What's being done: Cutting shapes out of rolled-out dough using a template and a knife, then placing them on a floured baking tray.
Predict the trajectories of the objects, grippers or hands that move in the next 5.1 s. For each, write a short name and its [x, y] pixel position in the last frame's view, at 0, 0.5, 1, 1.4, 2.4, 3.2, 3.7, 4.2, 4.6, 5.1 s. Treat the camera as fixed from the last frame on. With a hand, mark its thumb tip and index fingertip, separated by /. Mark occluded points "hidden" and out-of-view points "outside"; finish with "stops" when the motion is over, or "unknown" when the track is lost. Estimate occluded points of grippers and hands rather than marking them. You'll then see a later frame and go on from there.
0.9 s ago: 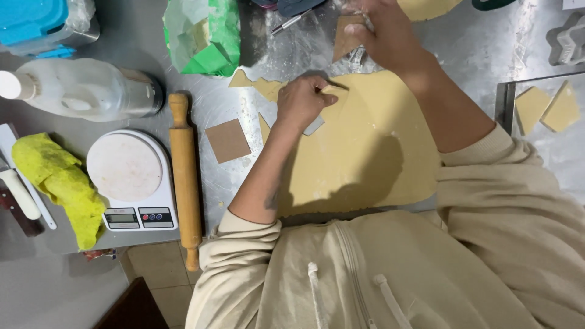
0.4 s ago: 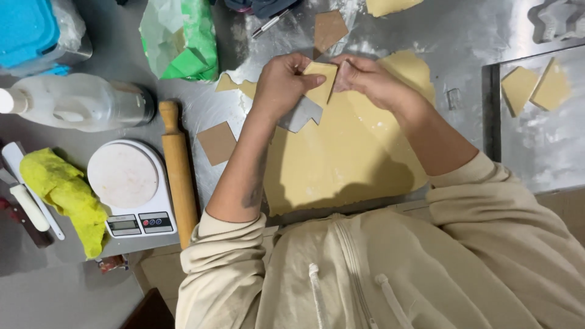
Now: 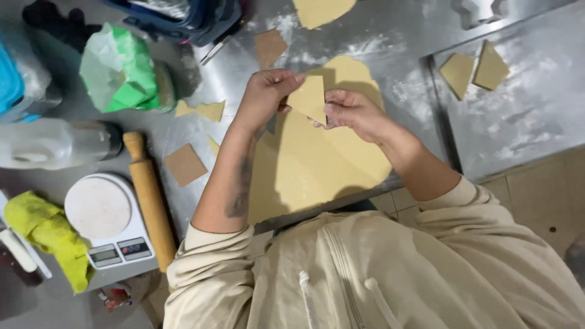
kite-shaped dough piece: [309, 98] [520, 103] [579, 58] [581, 45] [556, 49] [520, 57] [521, 65] [520, 104] stops
square brown cardboard template: [185, 164] [185, 164] [185, 164] [185, 164] [185, 164] [185, 164] [185, 164] [185, 164] [185, 164] [204, 184]
left hand: [303, 79]/[300, 88] [456, 103]/[450, 98] [514, 64]/[510, 56] [507, 53]/[506, 45] [407, 119]/[401, 110] [353, 183]/[348, 177] [350, 193]/[346, 186] [266, 221]/[247, 210] [238, 208]/[207, 191] [217, 197]/[187, 170]
right hand: [328, 106]/[318, 104] [465, 134]/[463, 121] [534, 90]/[525, 87] [537, 83]/[539, 75] [505, 81]/[516, 61] [487, 75]/[499, 52] [480, 84]/[486, 67] [365, 175]/[360, 160] [331, 180]/[333, 149] [332, 178]/[337, 150]

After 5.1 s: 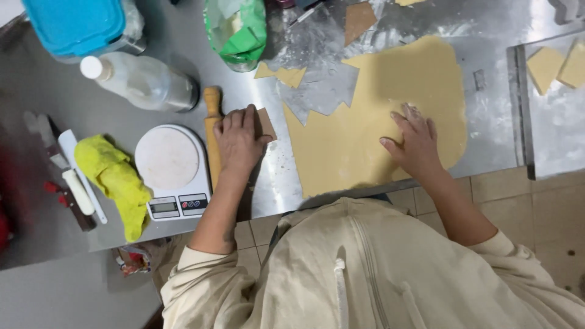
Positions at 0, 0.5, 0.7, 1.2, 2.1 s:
square brown cardboard template: [258, 127] [258, 124] [256, 126] [277, 142] [274, 145]
left hand: [270, 140]/[250, 106] [267, 137]/[252, 105] [251, 128]/[247, 105] [269, 137]/[266, 122] [265, 141]/[261, 129]
right hand: [384, 143]/[395, 115] [396, 137]/[404, 112] [395, 135]/[401, 114] [384, 130]/[384, 121] [410, 70]/[414, 60]

